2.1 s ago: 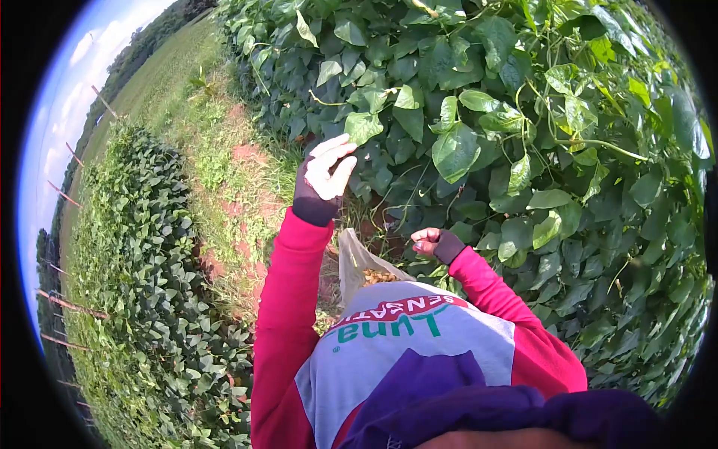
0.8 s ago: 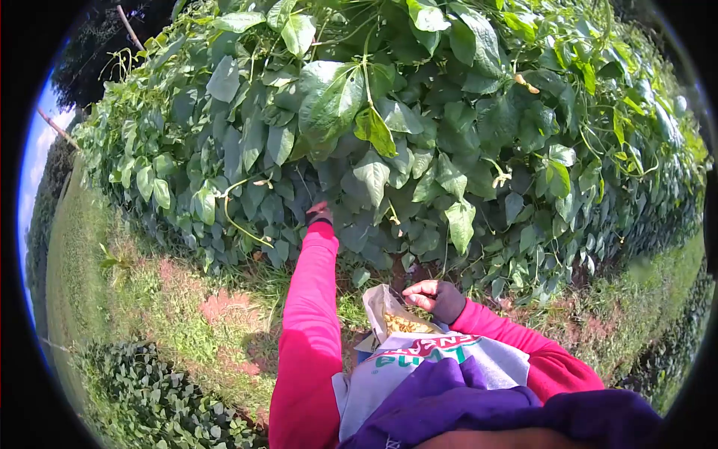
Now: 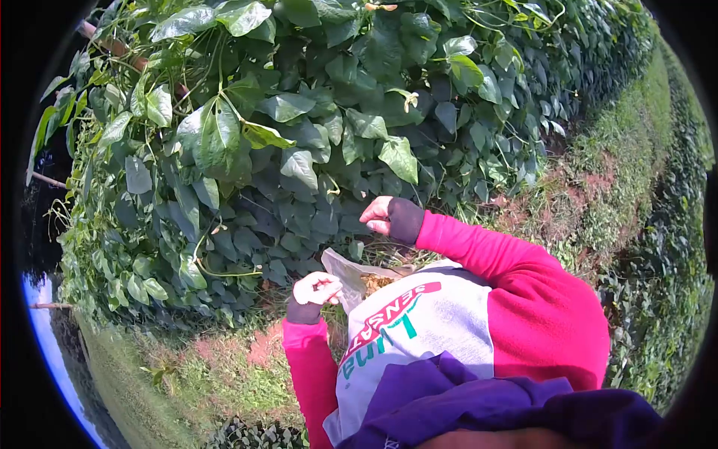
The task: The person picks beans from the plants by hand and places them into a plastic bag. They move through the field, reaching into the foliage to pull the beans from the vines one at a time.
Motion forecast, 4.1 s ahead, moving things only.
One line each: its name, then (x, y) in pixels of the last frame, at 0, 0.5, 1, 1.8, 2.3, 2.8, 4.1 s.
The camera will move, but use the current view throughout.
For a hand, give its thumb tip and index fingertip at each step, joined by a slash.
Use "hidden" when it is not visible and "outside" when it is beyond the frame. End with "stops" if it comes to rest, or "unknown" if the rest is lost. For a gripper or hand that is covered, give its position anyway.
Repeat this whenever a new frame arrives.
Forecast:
left hand: (336, 283)/(337, 282) (343, 293)/(341, 283) (305, 322)/(301, 314) (249, 397)/(244, 390) (218, 396)/(216, 391) (181, 384)/(180, 379) (138, 343)/(138, 340)
right hand: (373, 226)/(365, 220) (401, 107)/(402, 109) (411, 107)/(410, 110) (201, 256)/(196, 248) (180, 238)/(180, 228) (132, 309)/(127, 303) (136, 312)/(137, 308)

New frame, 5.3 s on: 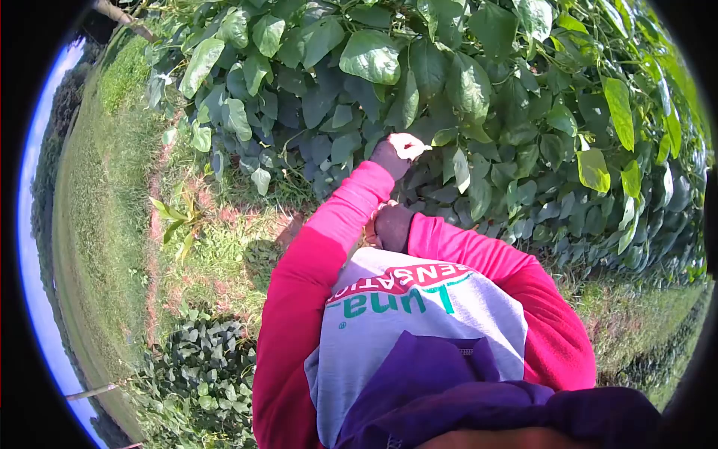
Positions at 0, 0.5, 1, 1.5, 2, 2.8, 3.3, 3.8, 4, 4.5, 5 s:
left hand: (422, 149)/(420, 151) (302, 218)/(305, 214) (144, 132)/(147, 122) (153, 28)/(155, 20) (160, 6)/outside (144, 70)/(149, 62) unknown
right hand: (371, 241)/(371, 234) (286, 168)/(283, 161) (181, 8)/outside (175, 5)/outside (175, 8)/(179, 3) (167, 122)/(164, 117) unknown

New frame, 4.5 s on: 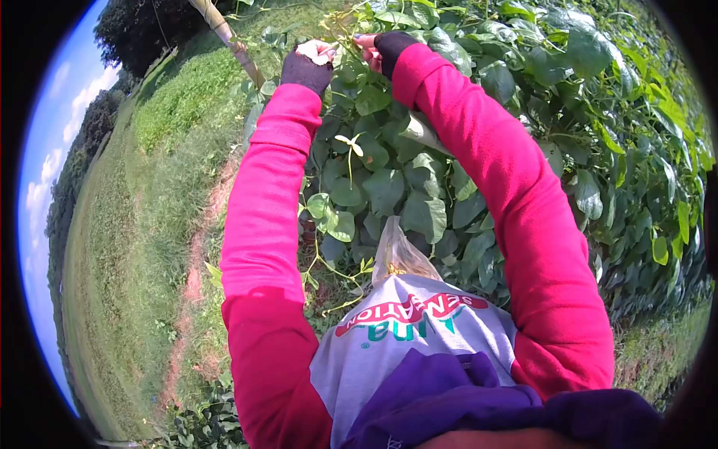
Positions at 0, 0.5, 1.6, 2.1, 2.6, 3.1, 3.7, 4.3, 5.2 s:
left hand: (334, 50)/(330, 50) (385, 252)/(388, 249) unknown
right hand: (353, 42)/(360, 46) (374, 121)/(384, 122) unknown

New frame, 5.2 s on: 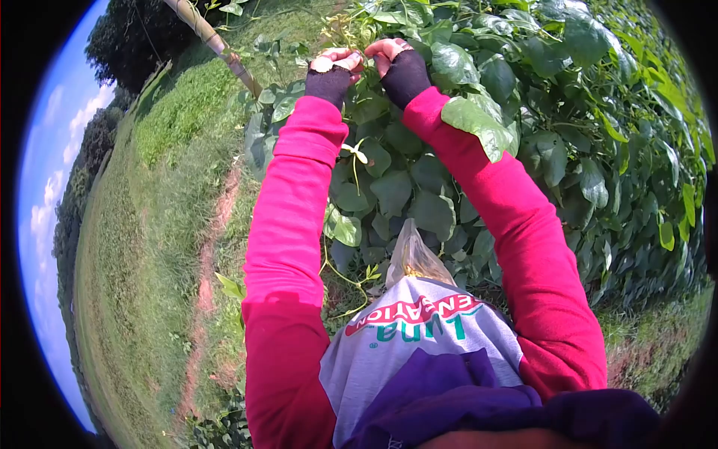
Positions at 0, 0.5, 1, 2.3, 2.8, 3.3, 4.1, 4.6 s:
long green bean vine shoot: (341, 275) (341, 275) (341, 275) (341, 275) (341, 275) (354, 277) (227, 141) (267, 66)
left hand: (356, 56)/(354, 51) (264, 127)/(257, 117) (256, 161)/(259, 164) (246, 274)/(239, 270) (329, 300)/(330, 294) (360, 270)/(333, 259) (232, 160)/(227, 146) (198, 118)/(197, 110)
right hand: (377, 57)/(371, 52) (415, 263)/(409, 260) (403, 272)/(401, 268) (483, 268)/(481, 261) (525, 295)/(524, 289) (541, 308)/(539, 303) (257, 178)/(253, 154) (264, 78)/(266, 75)

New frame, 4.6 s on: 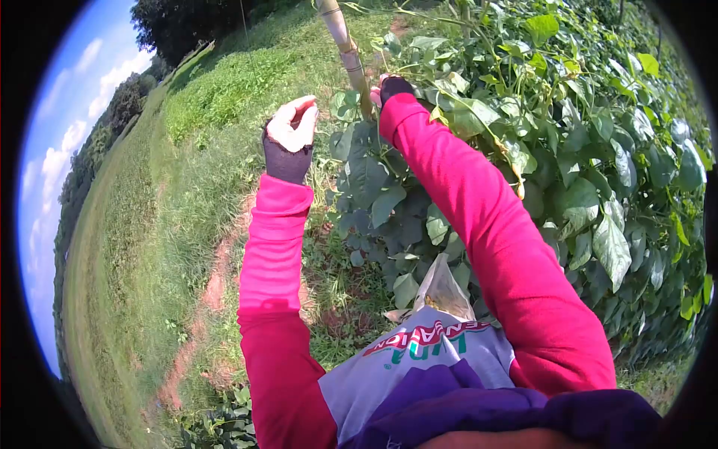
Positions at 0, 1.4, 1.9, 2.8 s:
long green bean vine shoot: (385, 72) (328, 55) (324, 36) outside
left hand: (314, 110)/(312, 98) (331, 56)/(331, 53) (322, 36)/(320, 29) (356, 7)/outside
right hand: (371, 83)/(373, 81) (353, 106)/(358, 92) (416, 219)/(410, 210) (468, 264)/(463, 256)

